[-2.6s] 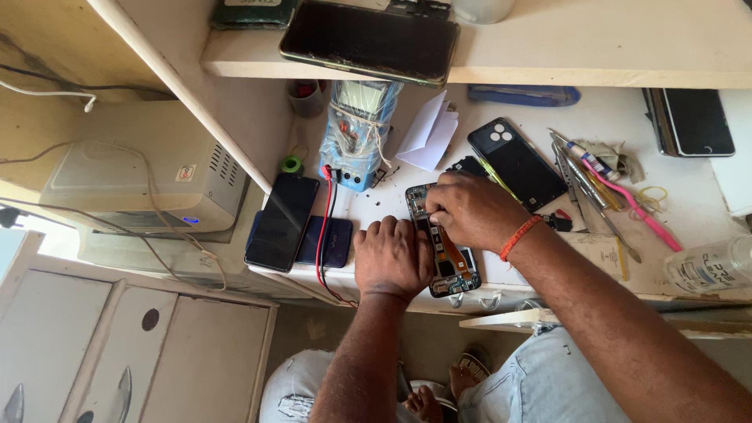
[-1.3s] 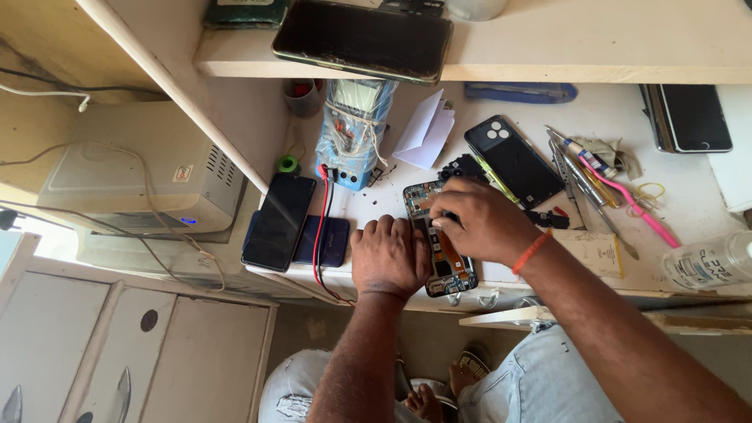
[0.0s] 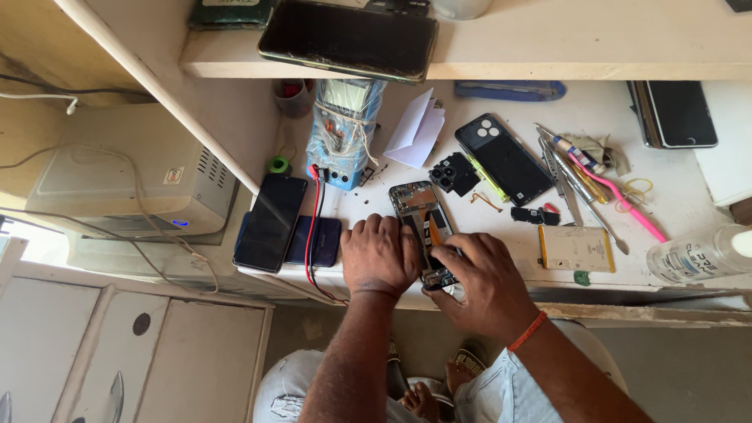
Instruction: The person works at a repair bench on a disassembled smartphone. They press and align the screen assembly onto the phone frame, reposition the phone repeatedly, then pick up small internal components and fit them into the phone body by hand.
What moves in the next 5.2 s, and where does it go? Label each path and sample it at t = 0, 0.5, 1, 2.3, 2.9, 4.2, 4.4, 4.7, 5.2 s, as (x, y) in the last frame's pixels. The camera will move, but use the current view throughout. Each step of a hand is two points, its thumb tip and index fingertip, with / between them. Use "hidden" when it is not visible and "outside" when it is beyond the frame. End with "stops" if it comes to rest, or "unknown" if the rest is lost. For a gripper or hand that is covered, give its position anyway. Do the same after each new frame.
disassembled black smartphone: (425, 234) (427, 230) (450, 203) (424, 229) (426, 194) (435, 239) stops
left hand: (406, 230)/(394, 234) (406, 229)/(399, 232) (409, 229)/(400, 226) (409, 232)/(380, 196) (413, 231)/(362, 190) (414, 234)/(389, 202) stops
right hand: (430, 294)/(435, 249) (432, 288)/(441, 242) (465, 238)/(467, 220) (450, 264)/(461, 220) (465, 239)/(472, 205) (543, 252)/(542, 223) (566, 277)/(563, 244) (567, 276)/(568, 235) (575, 257)/(571, 223)

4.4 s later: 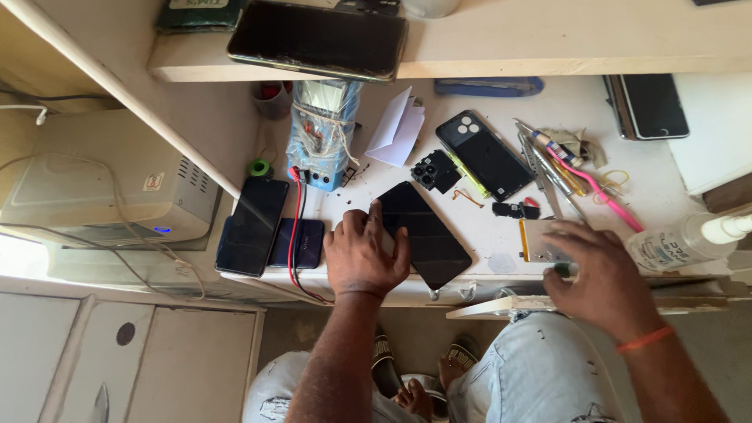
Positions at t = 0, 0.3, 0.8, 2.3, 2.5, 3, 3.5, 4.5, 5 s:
right hand: (550, 269)/(546, 237) (552, 268)/(551, 228) (559, 250)/(554, 216) (559, 217)/(557, 207) (565, 219)/(560, 214) (556, 201)/(555, 203) (555, 217)/(557, 209) (547, 214)/(560, 214) (555, 216)/(562, 211)

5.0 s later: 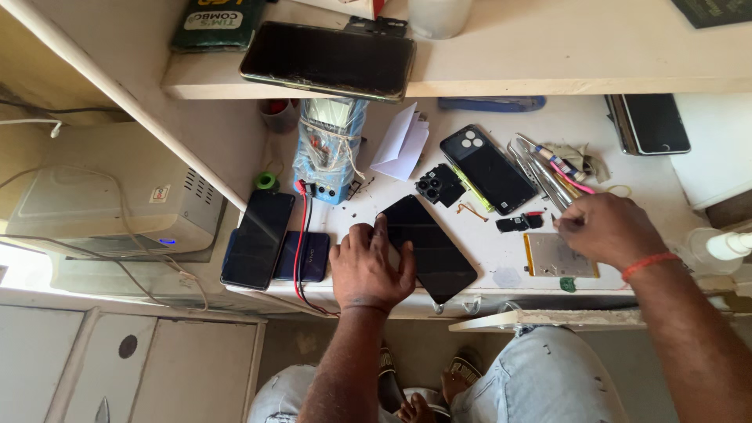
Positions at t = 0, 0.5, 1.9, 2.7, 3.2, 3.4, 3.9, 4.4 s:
small thin metal blade: (555, 220) hidden (421, 200) (421, 201) (423, 205) (426, 207) (431, 218) (437, 229)
left hand: (406, 246)/(380, 216) (408, 244)/(382, 210) (418, 249)/(398, 219) stops
right hand: (558, 229)/(565, 224) (550, 224)/(560, 222) (427, 200)/(424, 196) (430, 205)/(426, 200) (431, 208)/(426, 203) (433, 211)/(429, 206) (438, 220)/(433, 213) (444, 230)/(438, 223)

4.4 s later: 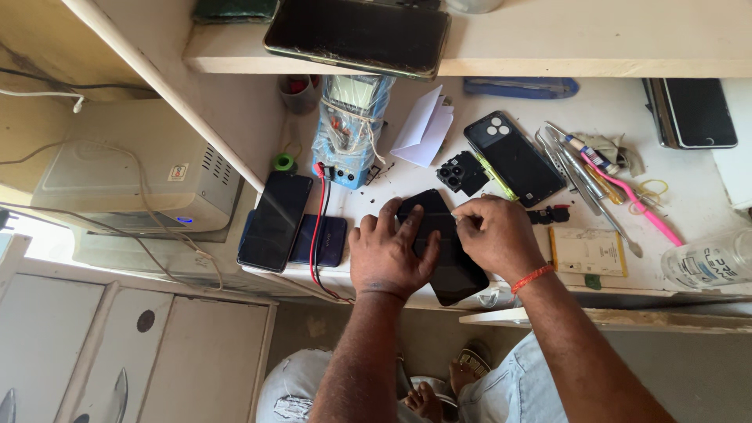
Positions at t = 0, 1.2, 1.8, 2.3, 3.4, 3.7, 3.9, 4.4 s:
small thin metal blade: (455, 219) (473, 255) (482, 272) (485, 278) (446, 207) (436, 190) stops
right hand: (461, 220)/(456, 213) (479, 258)/(473, 248) (489, 273)/(483, 264) (493, 284)/(486, 274) (459, 207)/(458, 199) (443, 193)/(441, 186) stops

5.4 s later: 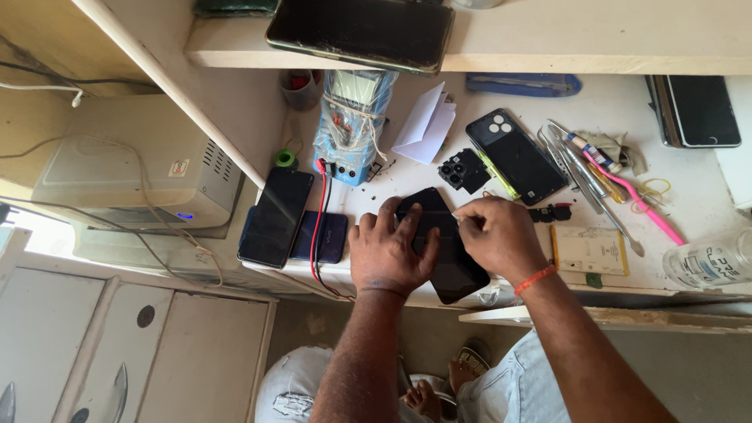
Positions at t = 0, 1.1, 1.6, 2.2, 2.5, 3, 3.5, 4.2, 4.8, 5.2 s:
disassembled black smartphone: (442, 244) (438, 244) (437, 244) (435, 241) (440, 239) (431, 220) (436, 222) stops
small thin metal blade: (456, 217) (488, 278) (487, 289) (486, 283) (485, 280) (489, 243) (492, 208) stops
left hand: (434, 232)/(417, 208) (429, 233)/(414, 208) (428, 232)/(412, 206) (426, 230)/(406, 206) (422, 226)/(400, 211) (441, 247)/(417, 203) (448, 251)/(421, 201) (456, 259)/(426, 203) stops
right hand: (462, 220)/(458, 215) (495, 281)/(489, 272) (491, 293)/(486, 286) (469, 321)/(467, 307) (491, 289)/(492, 280) (485, 236)/(488, 229) (500, 215)/(499, 207) stops

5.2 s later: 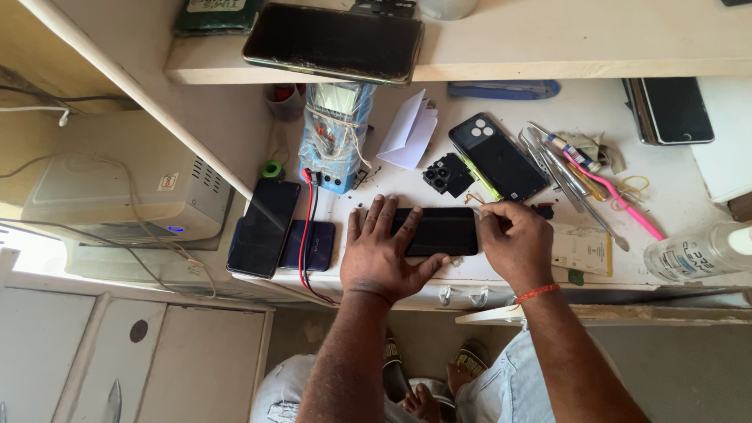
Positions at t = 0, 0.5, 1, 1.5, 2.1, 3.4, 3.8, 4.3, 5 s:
small thin metal blade: (476, 211) (477, 211) (477, 212) (477, 213) (477, 218) (479, 244) (479, 249) (477, 263) (479, 243)
right hand: (486, 214)/(483, 208) (486, 213)/(483, 208) (486, 215)/(483, 210) (486, 215)/(483, 209) (483, 220)/(480, 216) (486, 244)/(481, 238) (487, 250)/(483, 244) (483, 263)/(480, 259) (487, 244)/(484, 237)

